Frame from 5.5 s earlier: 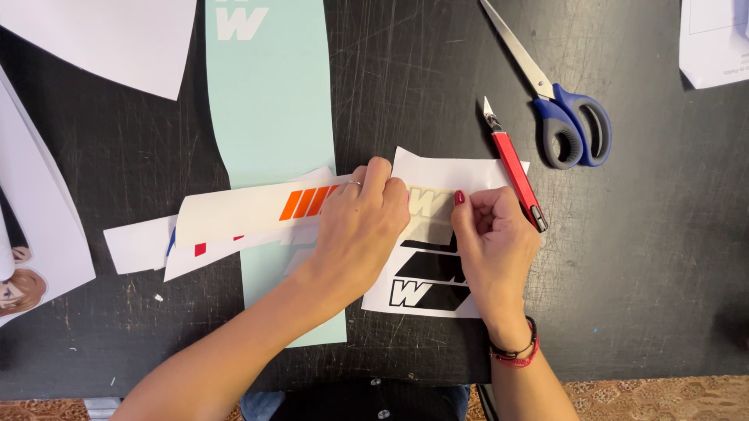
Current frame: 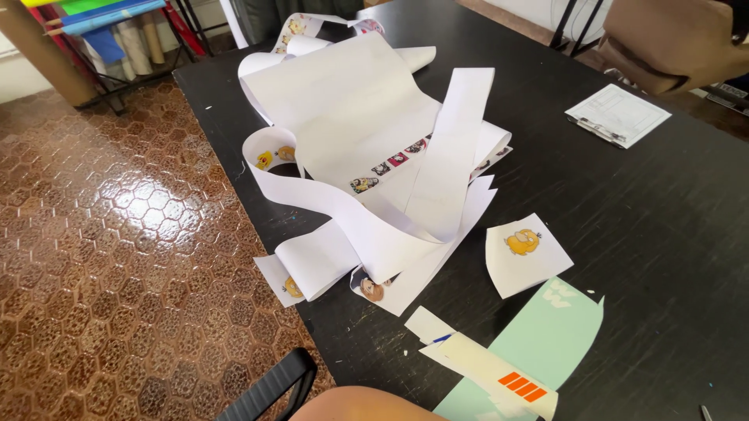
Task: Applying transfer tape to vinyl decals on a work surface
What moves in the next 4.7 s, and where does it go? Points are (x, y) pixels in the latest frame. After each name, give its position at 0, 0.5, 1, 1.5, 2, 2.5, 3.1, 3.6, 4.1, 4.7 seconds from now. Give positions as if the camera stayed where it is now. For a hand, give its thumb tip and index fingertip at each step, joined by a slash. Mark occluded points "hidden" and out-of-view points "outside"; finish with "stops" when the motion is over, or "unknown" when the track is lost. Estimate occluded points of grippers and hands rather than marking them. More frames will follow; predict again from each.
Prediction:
translucent transfer tape piece: hidden hidden hidden (548, 414) outside outside outside (584, 378) (564, 303) (557, 306)

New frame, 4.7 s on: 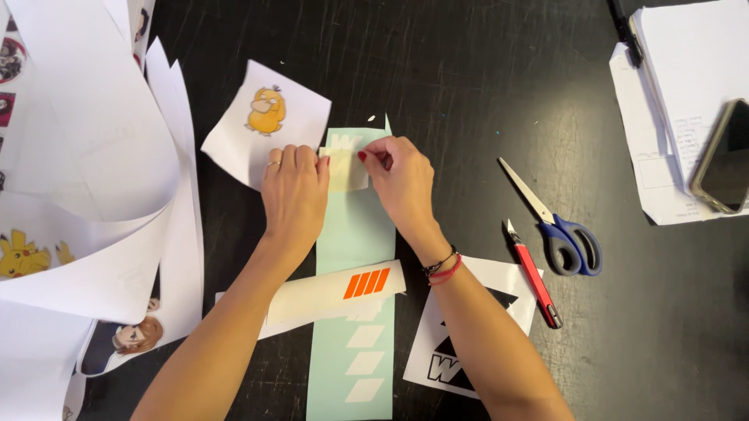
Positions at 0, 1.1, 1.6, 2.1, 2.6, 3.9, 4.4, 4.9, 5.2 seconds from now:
translucent transfer tape piece: (344, 168) (345, 170) (355, 172) (344, 171) (352, 173) (346, 156) (498, 328) (557, 344) (537, 371)
white vinyl W decal: (342, 163) (342, 163) (342, 163) (342, 163) hidden (346, 155) (496, 319) (565, 344) (545, 367)
left hand: (324, 159)/(311, 171) (358, 202)/(323, 161) (379, 210)/(359, 164) (332, 210)/(323, 175) (366, 204)/(359, 173) (359, 220)/(337, 196) (457, 359)/(432, 280) (488, 393)/(481, 379) (467, 405)/(474, 392)
right hand: (366, 157)/(367, 156) (371, 160)/(369, 155) (371, 161)/(367, 154) (371, 163)/(368, 156) (370, 162)/(368, 155) (371, 156)/(368, 152) (542, 319)/(547, 315) (607, 358)/(612, 353) (581, 378)/(579, 369)

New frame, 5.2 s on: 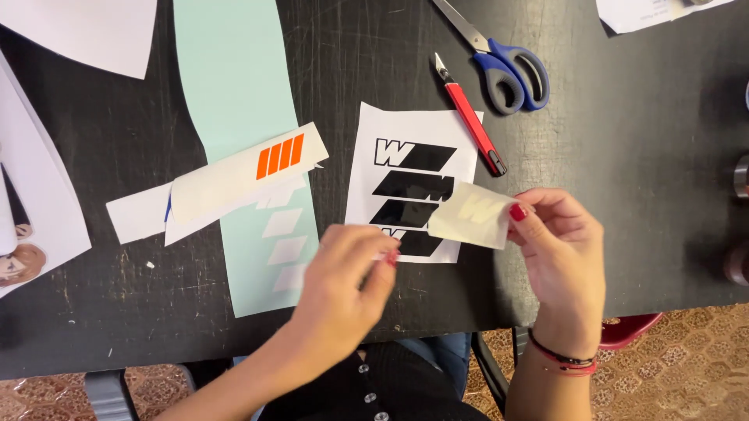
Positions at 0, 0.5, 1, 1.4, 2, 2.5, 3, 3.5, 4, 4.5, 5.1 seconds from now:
translucent transfer tape piece: (473, 215) (494, 208) (440, 223) (446, 228) (450, 212) (443, 213) stops
white vinyl W decal: (481, 209) (501, 203) (470, 218) (443, 230) (441, 216) (434, 218) stops
left hand: (389, 257)/(396, 244) (403, 259)/(408, 252) (410, 231)/(414, 218) (423, 222)/(400, 234) (419, 216)/(407, 227) (407, 213)/(395, 225) (399, 212)/(395, 224) stops
right hand: (518, 211)/(516, 203) (538, 207)/(541, 202) (448, 241)/(458, 223) (474, 231)/(480, 231) (467, 217)/(474, 224) (466, 212)/(475, 220) stops

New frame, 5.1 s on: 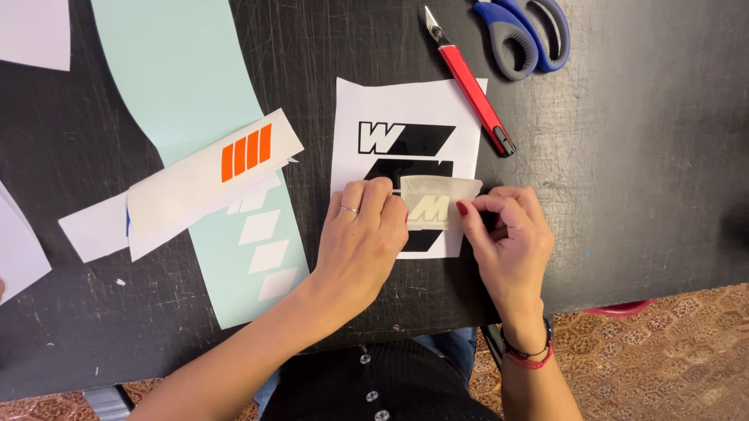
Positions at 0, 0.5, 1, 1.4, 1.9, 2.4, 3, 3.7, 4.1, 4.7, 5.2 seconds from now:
translucent transfer tape piece: (438, 202) (438, 203) (439, 203) (438, 202) (438, 201) (438, 201) (437, 204) (434, 202) (436, 202) (433, 201) (468, 193)
left hand: (387, 211)/(384, 223) (383, 210)/(383, 226) (391, 211)/(384, 223) (390, 211)/(384, 223) (395, 210)/(385, 220) (394, 212)/(384, 221) (399, 201)/(390, 221) (407, 226)/(391, 219) (384, 224)/(393, 222) (370, 211)/(386, 199) (380, 204)/(388, 203)
right hand: (464, 199)/(476, 207) (464, 199)/(476, 207) (464, 199)/(475, 207) (463, 199)/(476, 206) (462, 199)/(476, 206) (463, 197)/(475, 206) (442, 238)/(438, 218) (411, 240)/(402, 197) (421, 238)/(411, 204) (425, 217)/(431, 219) (499, 203)/(508, 210)

